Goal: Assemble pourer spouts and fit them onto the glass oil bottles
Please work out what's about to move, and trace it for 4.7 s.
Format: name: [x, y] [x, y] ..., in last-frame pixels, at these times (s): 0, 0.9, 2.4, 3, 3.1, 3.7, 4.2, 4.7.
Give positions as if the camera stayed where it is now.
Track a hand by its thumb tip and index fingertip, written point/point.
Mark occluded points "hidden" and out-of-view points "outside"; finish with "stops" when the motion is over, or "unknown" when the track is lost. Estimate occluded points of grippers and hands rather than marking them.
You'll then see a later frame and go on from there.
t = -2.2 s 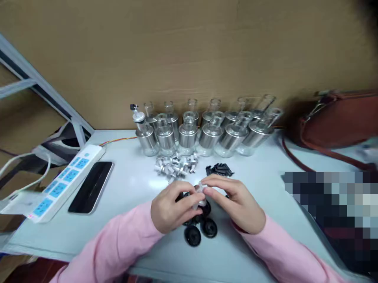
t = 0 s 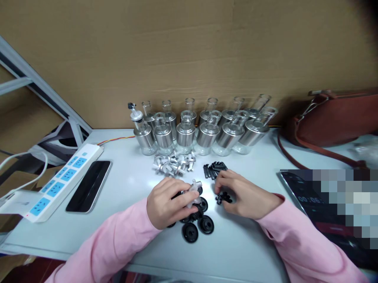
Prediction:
small black spout tip cap: hidden hidden hidden hidden hidden [218, 192] [220, 179] [209, 185]
left hand: [196, 207]/[197, 195] [197, 209]/[198, 196] [198, 208]/[198, 196] [198, 210]/[200, 196] [198, 210]/[200, 196] [198, 210]/[199, 196] [200, 210]/[196, 196] [201, 213]/[198, 197]
right hand: [227, 202]/[217, 195] [226, 189]/[229, 190] [216, 191]/[217, 195] [218, 186]/[221, 191] [218, 186]/[220, 191] [217, 190]/[219, 194] [220, 179]/[215, 181] [210, 180]/[203, 185]

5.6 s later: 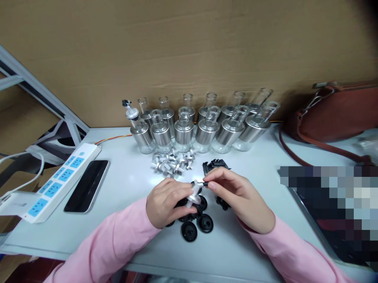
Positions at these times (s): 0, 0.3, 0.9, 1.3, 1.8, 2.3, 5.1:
silver pourer spout: [194, 194] [194, 194] [195, 194] [195, 194] [196, 194] [194, 191] [203, 185]
left hand: [199, 210]/[195, 193] [197, 208]/[194, 191] [199, 213]/[196, 194] [198, 211]/[196, 193] [195, 206]/[198, 193] [196, 205]/[191, 191] [149, 188]/[172, 192]

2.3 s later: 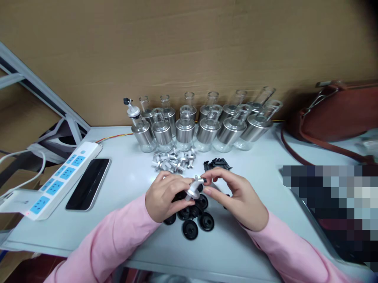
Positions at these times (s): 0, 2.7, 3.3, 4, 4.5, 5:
silver pourer spout: [194, 189] [204, 183] [210, 179] stops
left hand: [197, 203]/[192, 189] [151, 186]/[173, 190] [168, 181]/[179, 171] [164, 179]/[176, 169] [163, 179]/[177, 170] [168, 179]/[179, 167]
right hand: [203, 186]/[202, 182] [210, 178]/[205, 179] [215, 172]/[210, 174] stops

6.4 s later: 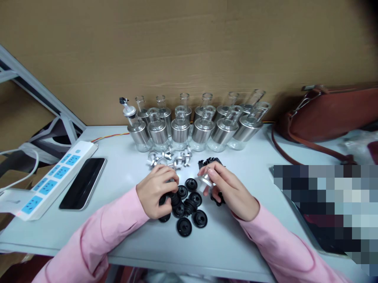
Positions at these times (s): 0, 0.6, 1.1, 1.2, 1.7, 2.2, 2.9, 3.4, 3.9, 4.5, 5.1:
silver pourer spout: [206, 182] [201, 192] [199, 193] [200, 193] [210, 190] [211, 192] [207, 185] [200, 175] [196, 181] [196, 183] [195, 189]
black ribbed rubber stopper: [172, 197] [176, 186] [179, 186] [180, 181] [185, 182] [189, 189] [189, 187] [186, 186] [187, 188] [188, 192] [188, 197]
left hand: [167, 200]/[174, 196] [170, 185]/[175, 190] [175, 183]/[185, 178] [176, 183]/[184, 183] [180, 191]/[184, 192] [179, 188]/[185, 186] [180, 187]/[179, 190] [178, 189]/[178, 193] [178, 187]/[177, 192] [181, 192]/[180, 191] [183, 200]/[191, 184]
right hand: [206, 169]/[201, 177] [197, 177]/[198, 187] [196, 180]/[195, 189] [197, 179]/[194, 187] [209, 172]/[204, 185] [211, 174]/[206, 188] [214, 174]/[206, 178] [208, 171]/[200, 171] [204, 175]/[199, 178] [203, 177]/[199, 180] [198, 183]/[195, 185]

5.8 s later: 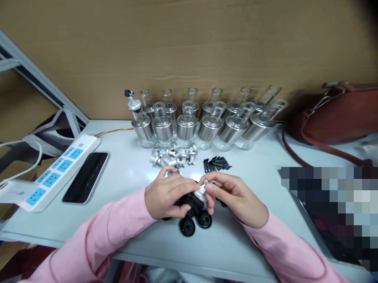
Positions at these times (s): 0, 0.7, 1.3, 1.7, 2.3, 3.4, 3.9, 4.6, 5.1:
silver pourer spout: [201, 192] [200, 192] [204, 173] [203, 174] [200, 185] [198, 190] [199, 178] [201, 180] [195, 189]
black ribbed rubber stopper: [195, 201] [195, 201] [202, 181] [203, 182] [200, 194] [199, 198] [200, 189] [199, 193] [193, 199]
left hand: [189, 199]/[200, 189] [187, 198]/[199, 188] [200, 185]/[200, 172] [200, 190]/[196, 181] [198, 198]/[189, 198] [196, 203]/[187, 203] [198, 193]/[197, 183] [205, 198]/[204, 185] [193, 198]/[198, 191]
right hand: [203, 185]/[199, 187] [203, 185]/[199, 189] [219, 173]/[213, 174] [209, 189]/[204, 175] [204, 200]/[200, 188] [206, 207]/[202, 197] [205, 196]/[204, 181] [207, 193]/[210, 189] [226, 163]/[223, 162]

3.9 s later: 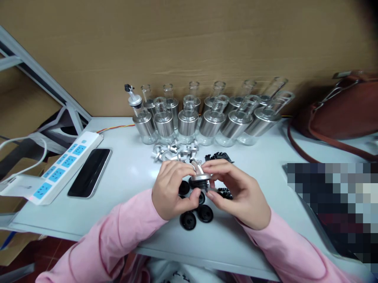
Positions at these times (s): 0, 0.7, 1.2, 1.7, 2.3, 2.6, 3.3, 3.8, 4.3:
silver pourer spout: [200, 173] [201, 175] [196, 184] [196, 178] [206, 178] [207, 177] [208, 176] [203, 173] [203, 172]
black ribbed rubber stopper: [201, 184] [200, 187] [193, 193] [195, 187] [200, 189] [201, 188] [202, 187] [199, 186] [199, 186]
black spout flip lid: hidden hidden [225, 161] [223, 162] [210, 165] [211, 164] [211, 164] [205, 162] [202, 161]
left hand: [198, 187]/[198, 177] [205, 192]/[205, 179] [194, 193]/[199, 185] [192, 185]/[198, 183] [207, 193]/[211, 181] [207, 194]/[213, 178] [204, 191]/[211, 178] [205, 192]/[206, 174] [203, 190]/[207, 176]
right hand: [206, 191]/[204, 175] [208, 188]/[210, 184] [228, 159]/[225, 158] [226, 164]/[225, 164] [212, 172]/[218, 173] [213, 173]/[218, 174] [217, 170]/[219, 173] [206, 185]/[207, 165] [206, 182]/[205, 170]

